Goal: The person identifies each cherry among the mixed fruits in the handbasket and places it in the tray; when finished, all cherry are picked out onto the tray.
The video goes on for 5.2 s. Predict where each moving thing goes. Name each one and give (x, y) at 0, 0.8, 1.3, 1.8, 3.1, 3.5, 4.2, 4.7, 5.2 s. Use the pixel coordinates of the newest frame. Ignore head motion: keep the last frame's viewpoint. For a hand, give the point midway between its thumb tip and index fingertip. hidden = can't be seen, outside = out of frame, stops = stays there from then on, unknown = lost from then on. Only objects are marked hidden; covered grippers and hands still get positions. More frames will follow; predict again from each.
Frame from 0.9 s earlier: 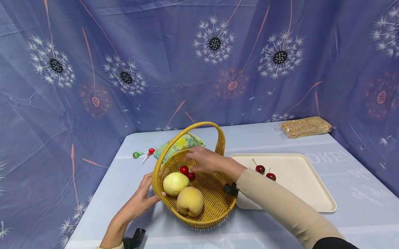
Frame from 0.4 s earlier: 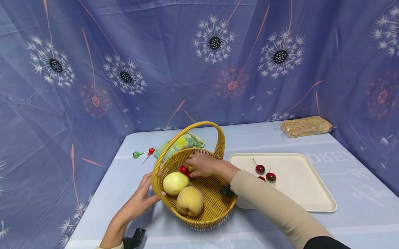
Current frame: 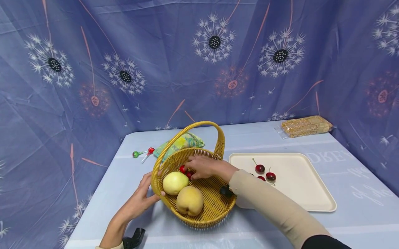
dark red cherry: (189, 175) (192, 177) (189, 169) (196, 165) (244, 165) (248, 163) (249, 166) stops
right hand: (187, 177) (191, 181) (187, 174) (194, 169) (243, 167) (247, 166) (249, 167) (245, 163) (229, 165)

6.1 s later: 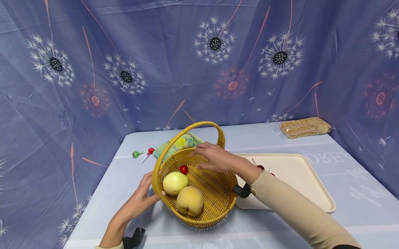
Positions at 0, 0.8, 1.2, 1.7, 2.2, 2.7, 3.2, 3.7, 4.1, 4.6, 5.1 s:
bright red cherry: (184, 169) (184, 169) (184, 169) (188, 173) (191, 173) (194, 164) (209, 164) (248, 162) (272, 164) (277, 167) (276, 170)
right hand: (193, 163) (184, 169) (181, 173) (187, 177) (190, 177) (193, 168) (208, 168) (249, 165) (274, 166) (280, 170) (277, 172)

